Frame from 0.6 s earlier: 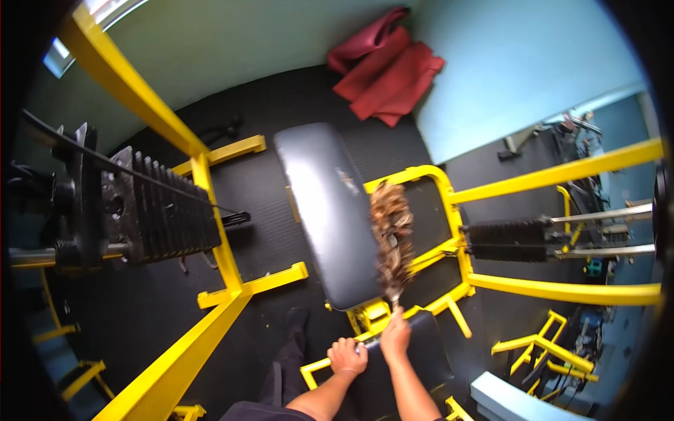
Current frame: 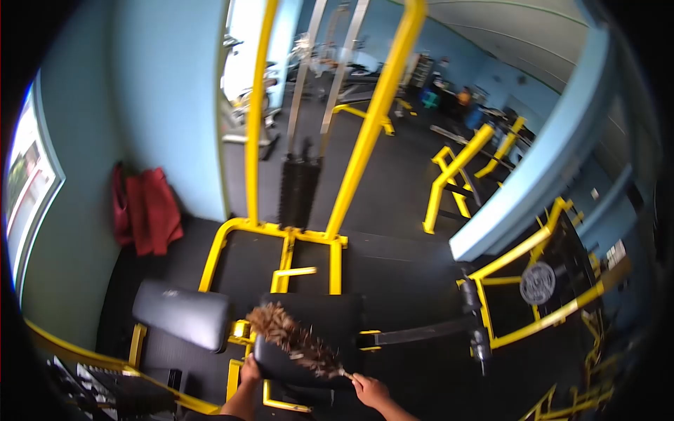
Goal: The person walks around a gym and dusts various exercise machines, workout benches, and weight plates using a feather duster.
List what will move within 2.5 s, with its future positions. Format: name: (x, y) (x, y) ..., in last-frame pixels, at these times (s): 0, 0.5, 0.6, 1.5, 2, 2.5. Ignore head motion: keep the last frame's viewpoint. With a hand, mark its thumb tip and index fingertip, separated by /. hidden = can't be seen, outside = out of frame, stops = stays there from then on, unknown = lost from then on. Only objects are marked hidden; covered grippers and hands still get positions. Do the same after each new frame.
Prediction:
brown feather duster: (297, 341) (428, 415) (443, 414) (510, 353) (503, 314) (478, 246)
left hand: (250, 355)/(251, 361) (387, 418)/(385, 412) outside/(419, 415) (533, 322)/(526, 326) (479, 311)/(474, 315) (444, 284)/(445, 285)
right hand: (354, 383)/(355, 378) outside outside (512, 366)/(508, 370) (511, 321)/(510, 326) (492, 266)/(492, 270)

